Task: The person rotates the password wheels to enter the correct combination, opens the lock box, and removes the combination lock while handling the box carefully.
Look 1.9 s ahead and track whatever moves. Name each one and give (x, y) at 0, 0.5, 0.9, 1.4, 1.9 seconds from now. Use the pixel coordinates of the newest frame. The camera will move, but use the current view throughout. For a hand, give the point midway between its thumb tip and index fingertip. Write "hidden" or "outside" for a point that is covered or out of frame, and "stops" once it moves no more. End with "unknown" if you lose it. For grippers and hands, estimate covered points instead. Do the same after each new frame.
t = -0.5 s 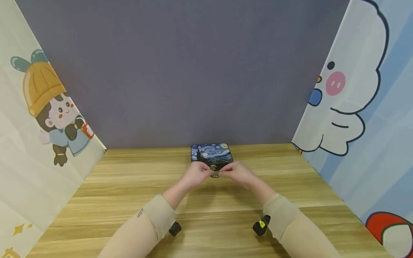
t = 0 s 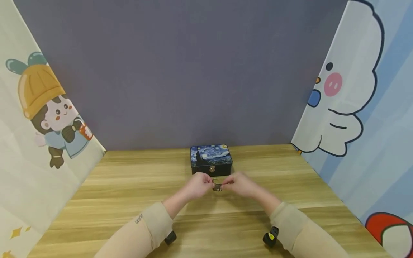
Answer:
small metal combination padlock: (217, 187) (218, 198) stops
left hand: (214, 190) (213, 201) stops
right hand: (223, 190) (224, 202) stops

